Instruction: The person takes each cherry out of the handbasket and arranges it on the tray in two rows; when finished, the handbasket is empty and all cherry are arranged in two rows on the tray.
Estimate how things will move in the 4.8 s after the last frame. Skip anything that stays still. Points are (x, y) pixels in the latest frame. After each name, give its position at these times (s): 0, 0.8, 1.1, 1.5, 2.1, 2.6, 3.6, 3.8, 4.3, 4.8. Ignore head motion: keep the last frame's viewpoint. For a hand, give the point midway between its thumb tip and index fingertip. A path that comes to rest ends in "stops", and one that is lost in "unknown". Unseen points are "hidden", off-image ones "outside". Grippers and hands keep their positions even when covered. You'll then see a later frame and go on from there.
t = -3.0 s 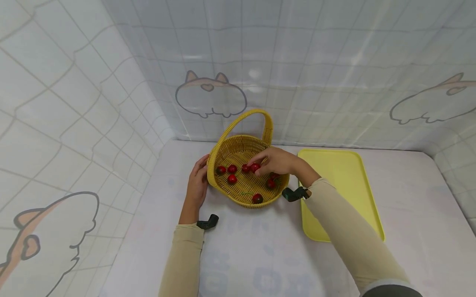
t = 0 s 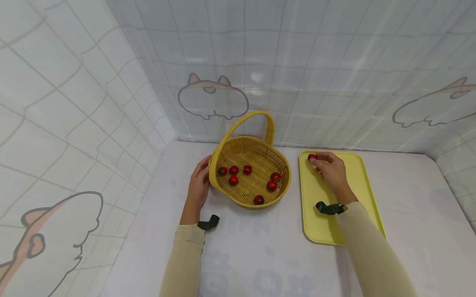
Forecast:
right hand: (308, 157) (309, 159) (308, 160) (308, 160) (308, 159) (308, 159) (302, 153) (294, 152) (268, 156) (247, 159)

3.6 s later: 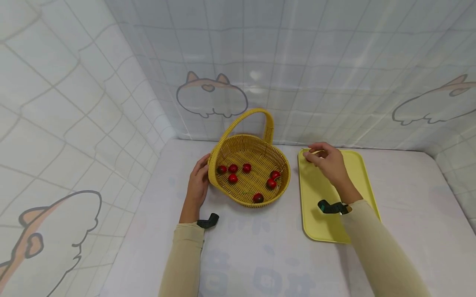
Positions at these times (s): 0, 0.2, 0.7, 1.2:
right hand: (302, 151) (293, 150) (267, 154) (247, 158)

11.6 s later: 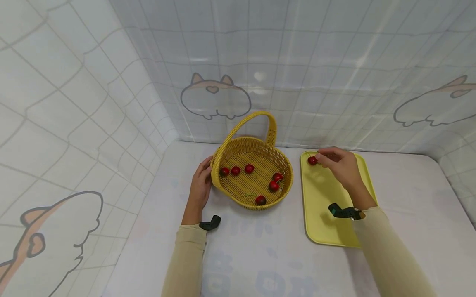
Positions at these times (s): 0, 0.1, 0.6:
right hand: (313, 154) (309, 153) (278, 155)

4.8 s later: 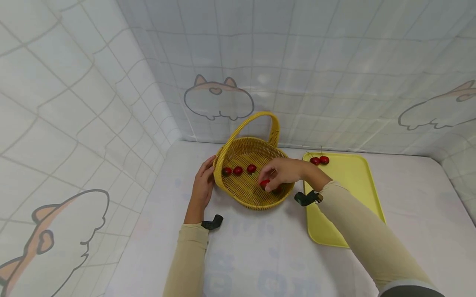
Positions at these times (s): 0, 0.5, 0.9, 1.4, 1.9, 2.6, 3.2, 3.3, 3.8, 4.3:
red cherry: (265, 184) (276, 178) (290, 174) (314, 168) (333, 167) (340, 162) (338, 161) (337, 161) stops
right hand: (256, 189) (267, 184) (282, 178) (307, 172) (328, 168) (335, 161) (332, 160) stops

